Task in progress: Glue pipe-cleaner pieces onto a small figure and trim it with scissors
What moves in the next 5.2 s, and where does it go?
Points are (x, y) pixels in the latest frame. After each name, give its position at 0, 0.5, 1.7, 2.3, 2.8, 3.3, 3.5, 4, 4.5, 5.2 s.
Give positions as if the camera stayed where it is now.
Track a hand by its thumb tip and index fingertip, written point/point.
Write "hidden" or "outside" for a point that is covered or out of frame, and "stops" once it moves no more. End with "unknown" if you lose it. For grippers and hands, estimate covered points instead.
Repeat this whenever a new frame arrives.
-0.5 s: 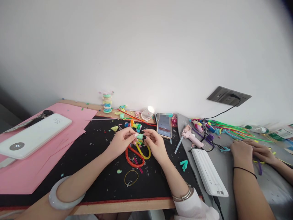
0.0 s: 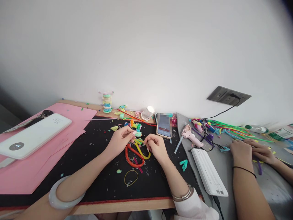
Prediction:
small mint-green and white pipe-cleaner figure: (135, 133) (135, 133) (134, 130) (126, 125) (120, 119) (122, 120) (126, 123) (131, 126) (136, 132) (131, 127)
scissors with orange and yellow handles: (136, 151) (136, 151) (136, 151) (134, 150) (137, 144) (145, 132) (149, 131) (149, 132) (151, 133) (150, 135)
left hand: (136, 132)/(135, 135) (136, 133)/(134, 136) (134, 130)/(134, 129) (125, 122)/(122, 124) (122, 121)/(119, 115) (125, 123)/(123, 120) (128, 125)/(127, 122) (133, 128)/(133, 127) (136, 133)/(137, 132) (133, 129)/(130, 126)
right hand: (149, 142)/(145, 145) (151, 146)/(146, 148) (148, 135)/(149, 138) (138, 155)/(137, 144) (145, 151)/(142, 142) (148, 145)/(146, 133) (150, 144)/(149, 136) (151, 141)/(148, 134) (151, 138)/(148, 134) (147, 139)/(152, 141)

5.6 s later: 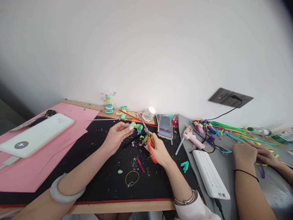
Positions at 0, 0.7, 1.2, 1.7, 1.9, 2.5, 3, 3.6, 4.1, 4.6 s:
scissors with orange and yellow handles: (149, 139) (145, 143) (146, 143) (146, 144) (145, 144) (146, 144) (147, 145) (147, 143) (147, 145) (149, 141)
right hand: (146, 144)/(152, 144) (142, 148)/(150, 147) (141, 150)/(149, 147) (143, 149)/(149, 148) (143, 149)/(149, 149) (146, 147)/(150, 151) (146, 146)/(151, 153) (142, 150)/(149, 147) (147, 147)/(154, 151) (149, 144)/(155, 148)

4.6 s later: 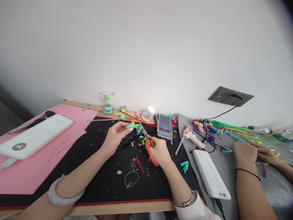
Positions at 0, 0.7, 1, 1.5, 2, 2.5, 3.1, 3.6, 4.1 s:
left hand: (132, 129)/(130, 126) (131, 128)/(129, 126) (131, 128)/(128, 128) (133, 129)/(130, 128) (131, 131)/(129, 131) (133, 131)/(133, 127) (133, 132)/(131, 132) stops
right hand: (148, 144)/(154, 149) (149, 144)/(155, 148) (149, 144)/(154, 148) (142, 148)/(150, 147) (140, 152)/(148, 146) (141, 150)/(149, 146) (141, 148)/(150, 148) (149, 147)/(154, 151) (147, 145)/(153, 151)

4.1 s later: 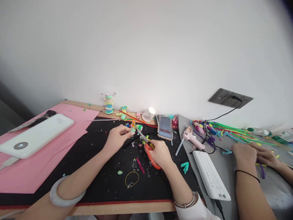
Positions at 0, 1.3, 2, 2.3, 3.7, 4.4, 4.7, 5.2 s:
right hand: (148, 146)/(153, 151) (142, 148)/(150, 150) (146, 147)/(151, 153) (145, 147)/(151, 153) (145, 147)/(151, 151) (145, 143)/(152, 147) (141, 147)/(148, 146) (141, 146)/(149, 150)

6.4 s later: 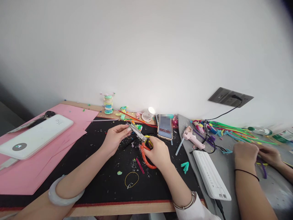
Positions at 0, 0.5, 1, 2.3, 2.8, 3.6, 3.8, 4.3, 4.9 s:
scissors with orange and yellow handles: (145, 143) (145, 142) (145, 141) (149, 140) (145, 144) (145, 146) (146, 146) (146, 146) (149, 138)
right hand: (143, 146)/(149, 147) (143, 144)/(150, 149) (142, 146)/(149, 146) (144, 144)/(152, 147) (141, 149)/(148, 147) (142, 147)/(149, 153) (143, 147)/(149, 153) (143, 146)/(149, 154) (146, 142)/(152, 144)

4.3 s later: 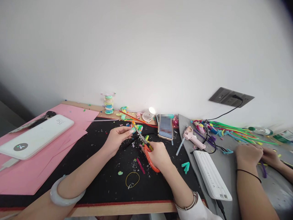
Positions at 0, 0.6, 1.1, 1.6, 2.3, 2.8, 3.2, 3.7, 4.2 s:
scissors with orange and yellow handles: (146, 146) (150, 138) (146, 142) (146, 144) (148, 141) (146, 142) (146, 142) (147, 139) (146, 142)
right hand: (144, 146)/(150, 154) (147, 142)/(153, 145) (143, 146)/(151, 149) (143, 147)/(151, 149) (146, 144)/(150, 143) (144, 146)/(151, 148) (145, 145)/(152, 149) (145, 145)/(149, 143) (145, 146)/(151, 148)

